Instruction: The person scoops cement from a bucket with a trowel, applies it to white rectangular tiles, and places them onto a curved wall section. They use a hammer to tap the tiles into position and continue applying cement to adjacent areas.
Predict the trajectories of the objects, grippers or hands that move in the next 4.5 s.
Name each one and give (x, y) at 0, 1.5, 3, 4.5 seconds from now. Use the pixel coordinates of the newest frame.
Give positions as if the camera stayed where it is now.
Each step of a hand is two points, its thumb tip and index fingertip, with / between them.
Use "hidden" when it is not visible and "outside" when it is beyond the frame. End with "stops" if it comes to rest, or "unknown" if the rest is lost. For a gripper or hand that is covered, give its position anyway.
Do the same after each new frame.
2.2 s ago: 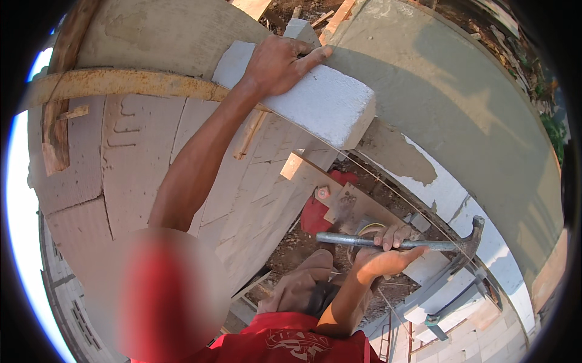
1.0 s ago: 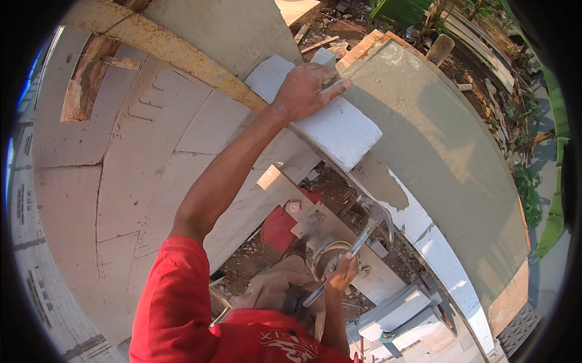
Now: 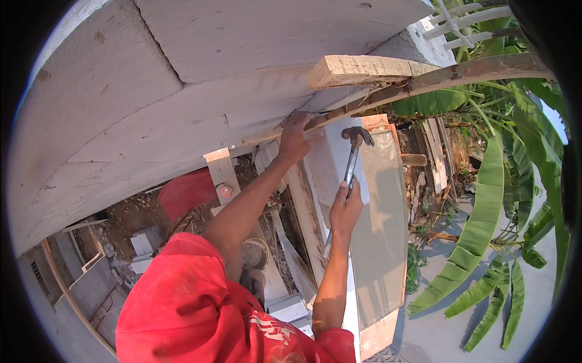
metal claw hammer: (349, 177) (347, 226) (348, 214) (325, 279)
left hand: (320, 132)/(308, 116) (325, 130)/(320, 118) (330, 136)/(303, 117) (338, 163)/(320, 150)
right hand: (346, 184)/(350, 176) (342, 230)/(340, 230) (346, 216)/(347, 214) (331, 278)/(325, 273)

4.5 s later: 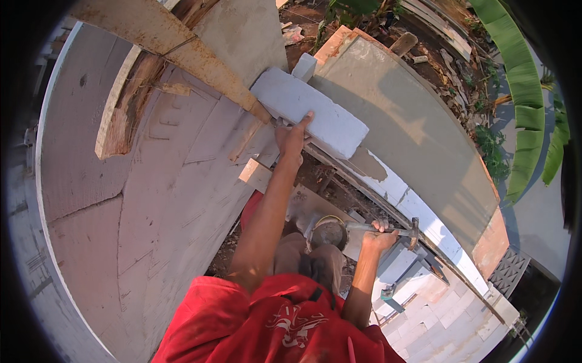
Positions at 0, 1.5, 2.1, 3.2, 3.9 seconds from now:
metal claw hammer: (389, 231) (386, 204) (366, 194) (348, 201) (363, 189)
left hand: (312, 114)/(294, 114) (330, 110)/(294, 115) (329, 109)/(294, 115) (318, 110)/(290, 112) (322, 118)/(305, 116)
right hand: (396, 225)/(386, 224) (395, 190)/(384, 197) (373, 177)/(363, 188) (357, 190)/(347, 201) (352, 204)/(356, 206)

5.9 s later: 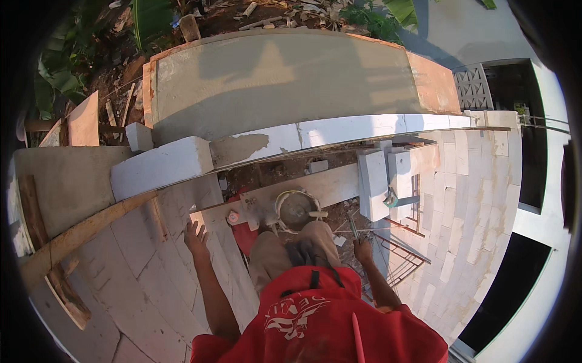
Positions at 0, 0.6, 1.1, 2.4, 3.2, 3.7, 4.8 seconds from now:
metal claw hammer: (355, 231) (409, 154) (401, 129) (410, 129) stops
wooden-handled trowel: (311, 214) (311, 214) (311, 214) (311, 214) (310, 214) (303, 213) (307, 201)
left hand: (186, 217)/(189, 217) (257, 247)/(248, 241) (294, 248)/(288, 245) (276, 249)/(274, 252) (290, 224)/(281, 228) (292, 221)/(282, 222) (283, 222)/(279, 226)
right hand: (351, 238)/(353, 240) (405, 153)/(406, 156) (398, 121)/(404, 124) (343, 208)/(344, 203) (321, 219)/(323, 208) (319, 218)/(320, 214) (317, 208)/(317, 198)

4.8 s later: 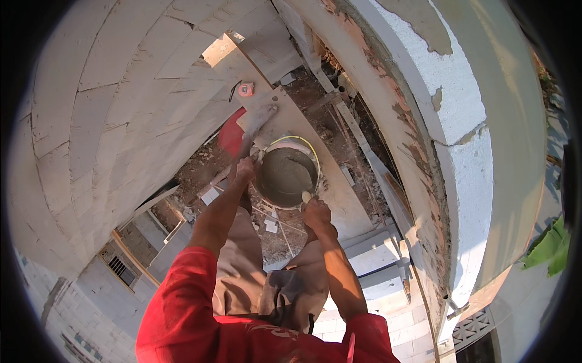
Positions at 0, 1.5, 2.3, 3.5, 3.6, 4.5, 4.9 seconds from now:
wooden-handled trowel: (305, 191) (284, 190) (279, 185) (270, 184) (264, 185) (291, 187) (257, 177)
cement bucket with yellow handle: (287, 173) (278, 174) (275, 171) (281, 174) (282, 174) (281, 173) (281, 169)
left hand: (260, 162)/(252, 159) (266, 165)/(262, 159) (267, 166)/(264, 162) (268, 170)/(262, 170) (268, 170)/(263, 170) (269, 167)/(265, 167) (269, 168)/(265, 166)
right hand: (299, 205)/(313, 199) (304, 213)/(316, 205) (299, 218)/(308, 207) (278, 214)/(282, 209) (277, 216)/(281, 211) (306, 213)/(312, 207) (268, 198)/(269, 198)

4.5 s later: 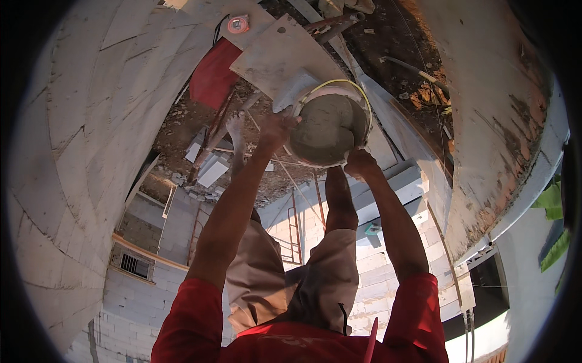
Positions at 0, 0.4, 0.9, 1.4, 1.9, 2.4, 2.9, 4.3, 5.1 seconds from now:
wooden-handled trowel: (347, 145) (309, 147) (352, 159) (325, 152) (328, 155) (323, 155) (327, 160) (342, 143) (320, 153)
right hand: (348, 165)/(352, 156) (306, 158)/(305, 157) (351, 181)/(353, 184) (321, 170)/(337, 155) (321, 168)/(327, 161) (326, 175)/(335, 168) (329, 177)/(338, 168) (338, 163)/(345, 154) (337, 177)/(335, 163)

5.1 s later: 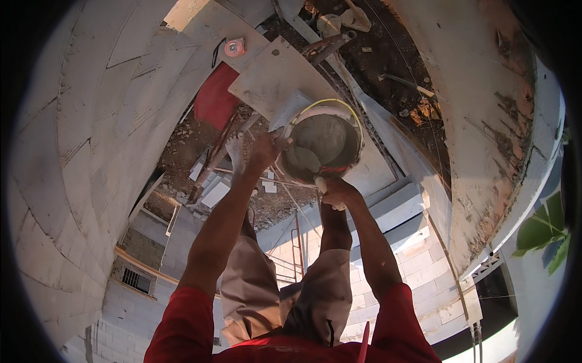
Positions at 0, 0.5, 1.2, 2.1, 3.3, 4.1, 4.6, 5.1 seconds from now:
wooden-handled trowel: (314, 171) (316, 167) (319, 178) (336, 169) (331, 170) (319, 182) (314, 168) (314, 169)
right hand: (331, 194)/(329, 181) (334, 196)/(337, 181) (328, 201)/(334, 187) (324, 186)/(333, 182) (328, 204)/(329, 193) (332, 210)/(338, 190) (319, 198)/(323, 190) (317, 198)/(319, 192)

